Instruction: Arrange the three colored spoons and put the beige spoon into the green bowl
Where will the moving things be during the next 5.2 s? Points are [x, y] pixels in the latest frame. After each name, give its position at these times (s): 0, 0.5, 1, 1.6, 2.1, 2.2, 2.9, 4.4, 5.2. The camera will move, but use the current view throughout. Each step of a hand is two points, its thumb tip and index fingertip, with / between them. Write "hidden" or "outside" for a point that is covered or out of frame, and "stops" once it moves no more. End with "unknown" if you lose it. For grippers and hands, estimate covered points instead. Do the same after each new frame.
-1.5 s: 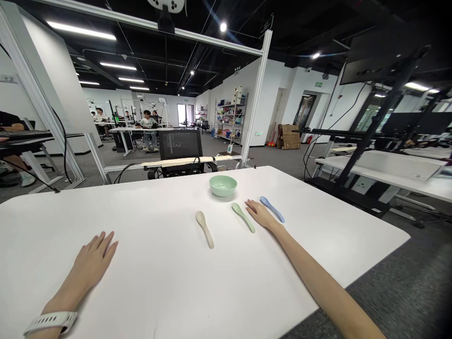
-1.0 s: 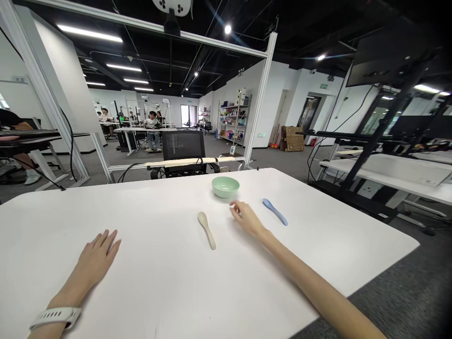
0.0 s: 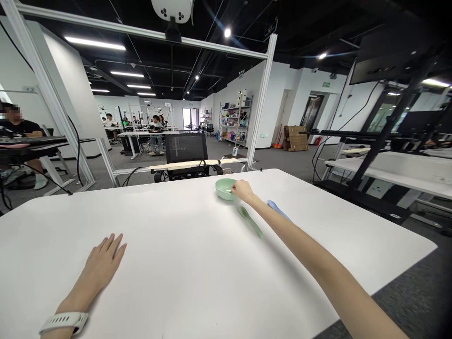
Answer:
beige spoon: [231, 191] [233, 192] [233, 192] [233, 191] [232, 176] [238, 177] [246, 209] [243, 213] [246, 214]
right hand: [233, 188]/[234, 192] [249, 195]/[245, 193] [253, 213]/[247, 210] [236, 185]/[235, 187] [234, 181]/[234, 180] [240, 181]/[239, 182] [249, 223]/[249, 224] [246, 218]/[244, 221] [251, 218]/[250, 221]

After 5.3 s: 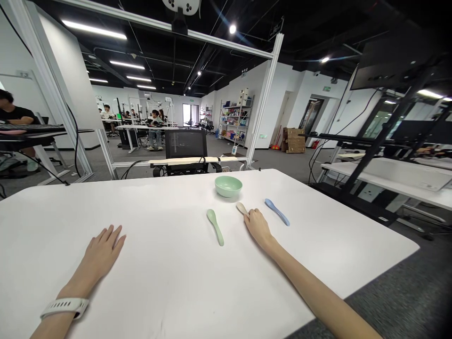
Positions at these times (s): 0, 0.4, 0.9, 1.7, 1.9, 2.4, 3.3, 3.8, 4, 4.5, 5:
beige spoon: [244, 211] [244, 211] [245, 211] [247, 216] [247, 216] [247, 216] [230, 187] stops
right hand: [248, 215]/[248, 218] [248, 215]/[248, 218] [249, 216]/[249, 218] [254, 210]/[247, 206] [253, 210]/[248, 207] [249, 211]/[248, 207] [234, 186]/[232, 190] [249, 193]/[247, 187] [254, 210]/[250, 202] [254, 212]/[248, 208] [240, 184]/[237, 185]

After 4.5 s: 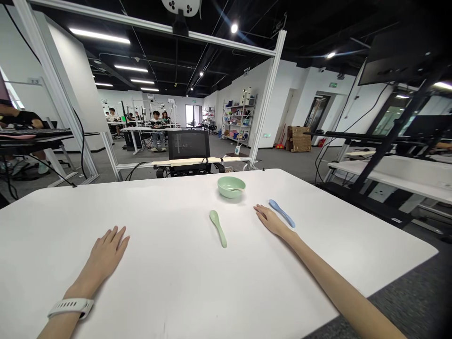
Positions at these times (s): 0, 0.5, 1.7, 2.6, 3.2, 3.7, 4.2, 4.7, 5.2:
beige spoon: [235, 190] [236, 189] [249, 216] [249, 215] [251, 219] stops
green spoon: [218, 228] [218, 228] [218, 228] [218, 228] [218, 228] [218, 228] [218, 224] [269, 206] [282, 211]
blue spoon: [282, 213] [282, 213] [282, 213] [282, 213] [279, 210] [212, 233] [211, 237] [216, 231] [216, 229]
left hand: [125, 239]/[122, 228] [125, 239]/[123, 229] [125, 239]/[123, 229] [125, 239]/[122, 229] [132, 234]/[136, 223] [211, 243]/[218, 234] [203, 233]/[211, 232] [211, 230]/[217, 228] [224, 244]/[222, 225]
right hand: [258, 213]/[252, 209] [243, 185]/[240, 185] [249, 218]/[257, 227] [248, 216]/[250, 221] [285, 214]/[282, 216] [210, 239]/[211, 242] [218, 231]/[216, 227] [269, 210]/[265, 204] [283, 215]/[280, 210]

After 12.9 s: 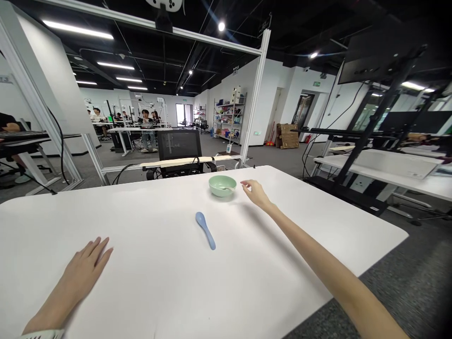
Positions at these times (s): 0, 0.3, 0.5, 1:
beige spoon: [227, 188] [224, 187] [222, 189] [246, 170]
right hand: [243, 185]/[240, 184] [227, 183]/[228, 187] [223, 187]/[225, 188] [248, 174]/[247, 174]

